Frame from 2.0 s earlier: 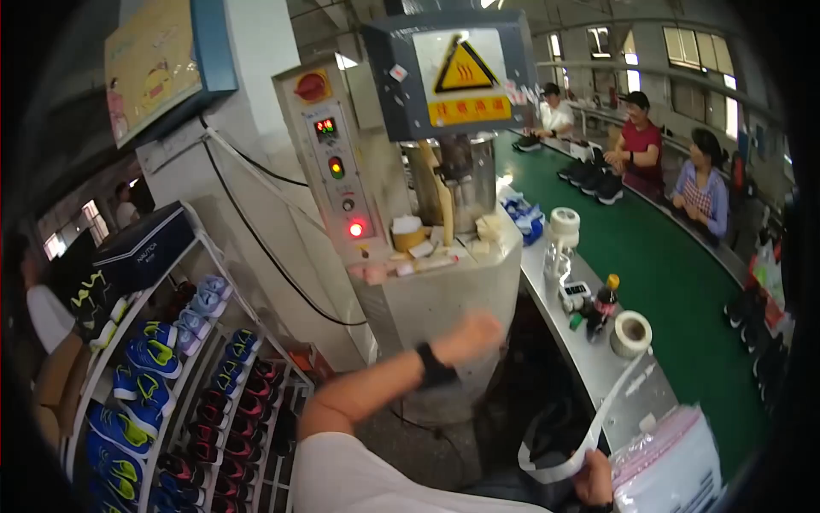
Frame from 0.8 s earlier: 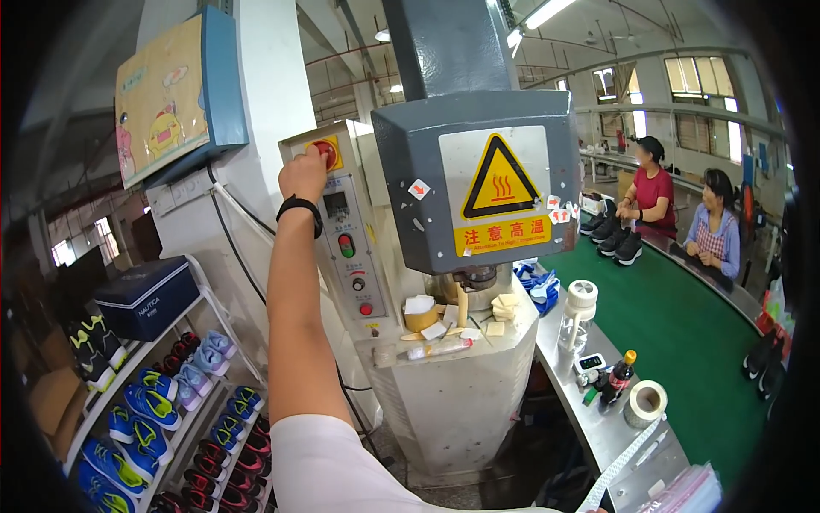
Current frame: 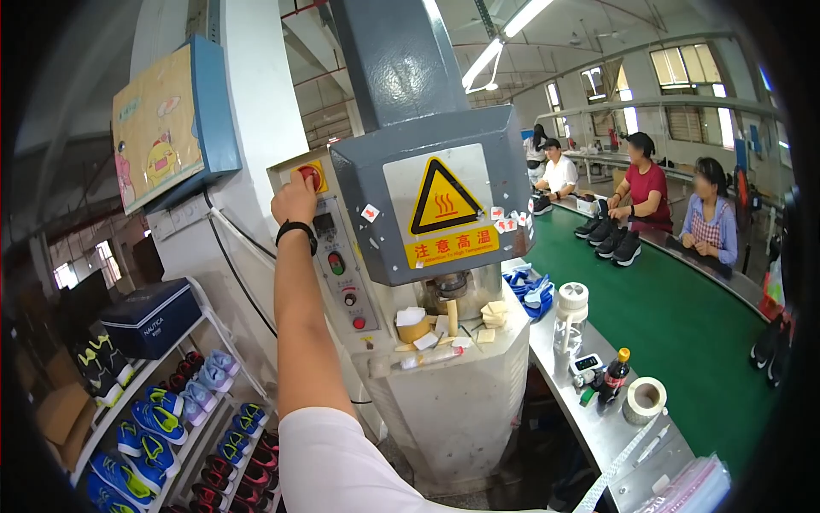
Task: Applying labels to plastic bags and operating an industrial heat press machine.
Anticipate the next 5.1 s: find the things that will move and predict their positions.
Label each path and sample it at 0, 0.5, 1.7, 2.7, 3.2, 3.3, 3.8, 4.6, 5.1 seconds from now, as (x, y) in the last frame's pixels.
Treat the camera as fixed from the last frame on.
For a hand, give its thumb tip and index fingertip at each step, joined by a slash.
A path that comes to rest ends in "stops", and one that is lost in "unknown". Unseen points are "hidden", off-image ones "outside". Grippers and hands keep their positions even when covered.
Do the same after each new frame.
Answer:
label roll with trailing strip: (618, 462) (616, 460) (608, 459) (603, 467) (602, 492) (602, 496) (594, 510) (624, 486) (645, 472)
right hand: outside (566, 492)/(570, 495) outside outside outside outside outside outside outside

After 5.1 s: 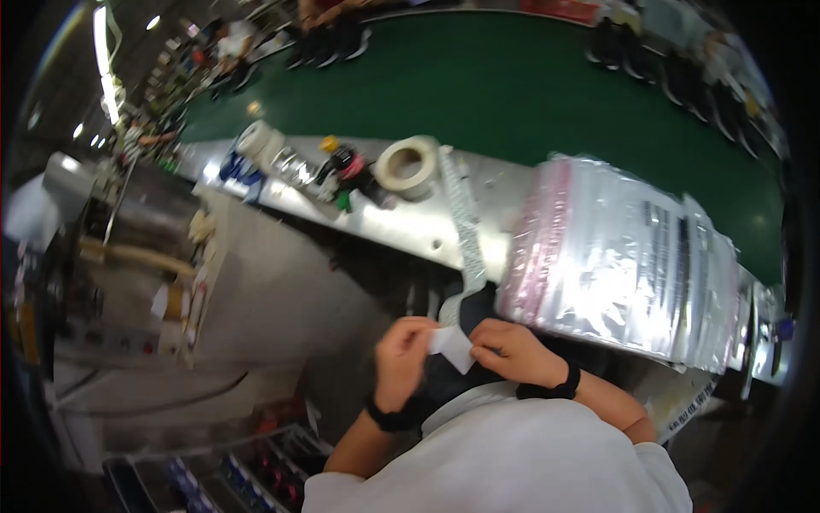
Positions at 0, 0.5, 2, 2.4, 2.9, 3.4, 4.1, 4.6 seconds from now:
label roll with trailing strip: (465, 231) (427, 215) (427, 215) (427, 215) (426, 230) (444, 227) (441, 210) (451, 192)
clear printed plastic bag: (609, 256) (609, 251) (701, 299) (710, 275) hidden hidden hidden hidden
small white label: (442, 340) (565, 256) hidden hidden hidden hidden hidden hidden
left hand: (425, 331)/(432, 331) (553, 250)/(563, 265) (448, 275)/(454, 268) (423, 293)/(421, 283) (434, 293)/(433, 290) (452, 242)/(461, 248) (461, 291)/(452, 262) (470, 287)/(477, 282)
right hand: (476, 353)/(476, 352) (564, 285)/(586, 278) (706, 374)/(706, 373) (699, 311)/(709, 302) (554, 300)/(552, 287) (502, 313)/(499, 318) (495, 298)/(497, 298) (493, 296)/(501, 297)

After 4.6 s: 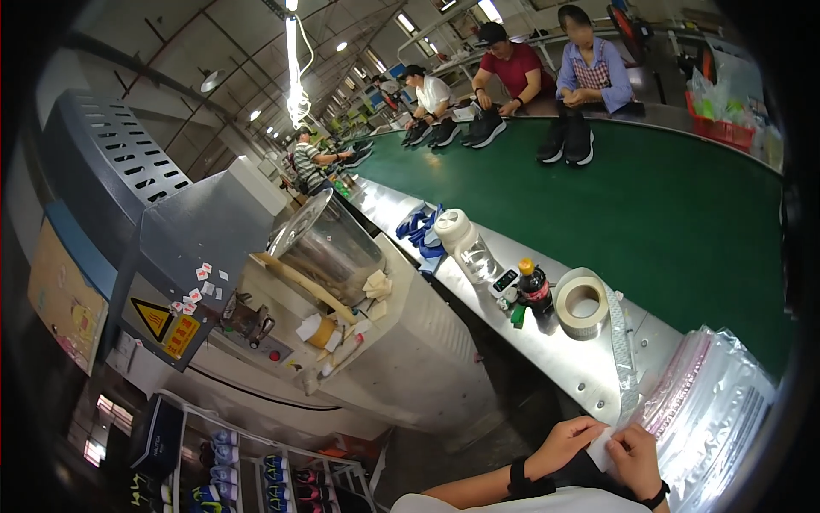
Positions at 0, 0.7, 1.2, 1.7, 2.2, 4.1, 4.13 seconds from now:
label roll with trailing strip: (623, 353) (627, 371) (627, 371) (627, 371) (627, 371) (622, 370) (620, 370)
clear printed plastic bag: (705, 417) (702, 424) (710, 432) (709, 427) hidden hidden hidden
small white label: (602, 439) (660, 420) (700, 400) hidden hidden hidden hidden
left hand: (597, 430)/(603, 428) (635, 460)/(646, 447) (703, 390)/(710, 416) (694, 402)/(688, 439) (557, 412)/(564, 412) (627, 433)/(623, 439) (626, 430)/(624, 437)
right hand: (610, 446)/(615, 448) (677, 443)/(690, 438) (697, 453)/(697, 451) (647, 486)/(689, 446) unknown

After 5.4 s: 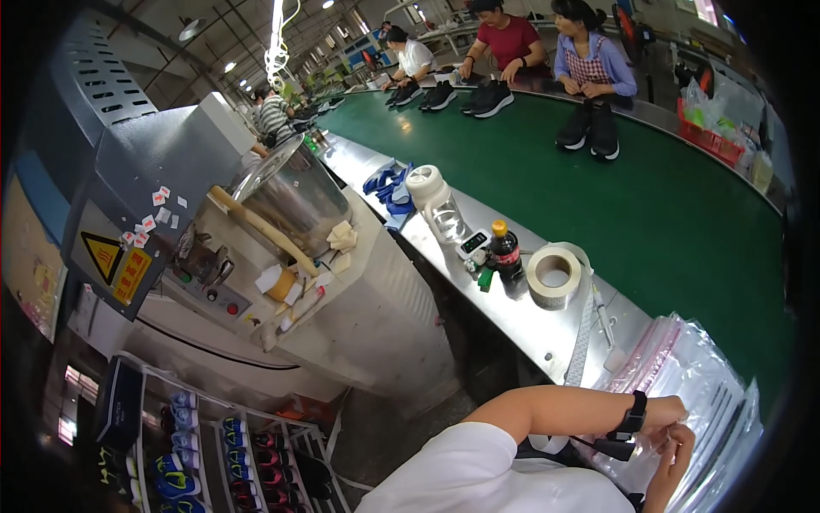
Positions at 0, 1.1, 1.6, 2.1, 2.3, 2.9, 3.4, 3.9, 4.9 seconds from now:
label roll with trailing strip: (582, 340) (570, 358) (590, 347) (591, 339) (596, 337) (568, 333) stops
clear printed plastic bag: (673, 391) (722, 465) hidden hidden hidden hidden hidden hidden hidden
small white label: hidden hidden hidden (587, 406) (591, 404) hidden hidden (662, 436) hidden
left hand: (683, 416)/(670, 434) (550, 415)/(555, 415) (571, 405)/(572, 388) (589, 403)/(592, 400) (594, 400)/(596, 401) (621, 440)/(625, 432) (611, 431)/(614, 427) (674, 424)/(669, 436) (511, 365)/(514, 348)

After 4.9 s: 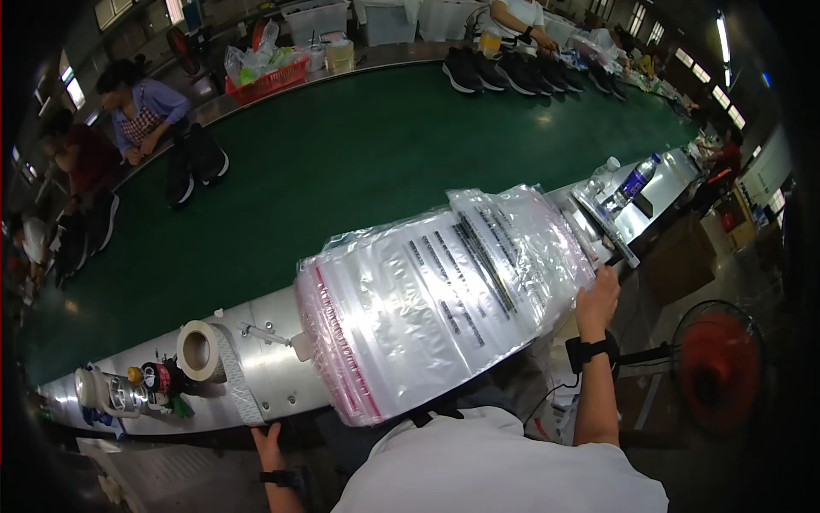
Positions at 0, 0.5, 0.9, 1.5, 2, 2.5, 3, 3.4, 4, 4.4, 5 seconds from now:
label roll with trailing strip: (237, 382) (262, 396) (272, 407) (254, 380) (260, 373) (255, 378) (255, 378) (255, 378) (255, 378) (255, 378) (253, 386)
clear printed plastic bag: (410, 308) (410, 308) (410, 308) (410, 308) (410, 308) (401, 311) (408, 305) (412, 305) (410, 304) (526, 243) hidden
small white label: hidden hidden hidden (335, 429) (342, 418) (376, 381) (357, 359) (367, 323) hidden hidden hidden
left hand: (274, 425)/(261, 413) (310, 421)/(315, 410) (236, 376)/(244, 370) (339, 436)/(330, 426) (340, 426)/(345, 421) (351, 384)/(371, 381) (334, 354)/(366, 368) (354, 323)/(384, 327) (341, 350)/(375, 345) (278, 431)/(283, 423) (297, 398)/(317, 395)
right hand: (589, 285)/(599, 278) (365, 405)/(354, 398) (377, 420)/(380, 417) (342, 427)/(342, 424) (349, 419)/(357, 415) (397, 365)/(406, 348) (399, 356)/(404, 344) (417, 344)/(419, 339) (422, 376)/(406, 353) (577, 274)/(575, 275) (351, 423)/(345, 419)

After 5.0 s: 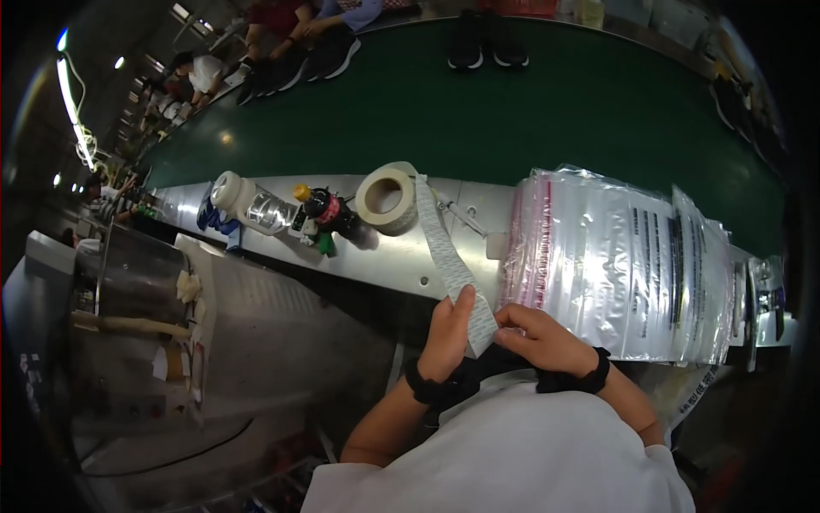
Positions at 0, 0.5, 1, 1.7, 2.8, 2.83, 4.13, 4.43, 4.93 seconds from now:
label roll with trailing strip: (442, 253) (453, 249) (421, 253) (421, 253) (421, 253) (421, 253) (391, 252) (403, 253) (435, 271)
clear printed plastic bag: (602, 263) (602, 263) (583, 254) (600, 255) (610, 257) (613, 256) (704, 276) stops
left hand: (465, 287)/(481, 295) (492, 319)/(491, 314) (549, 335)/(548, 331) (616, 321)/(612, 318) (575, 256)/(595, 283) (566, 259)/(588, 285) (369, 293)/(349, 287) (386, 293)/(377, 279) (465, 326)/(472, 327)
right hand: (502, 337)/(497, 331) (498, 314)/(505, 313) (499, 323)/(505, 330) (561, 302)/(561, 293) (583, 333)/(597, 306) (581, 335)/(593, 308) (624, 276)/(625, 261) (580, 299)/(581, 289) (492, 342)/(498, 337)

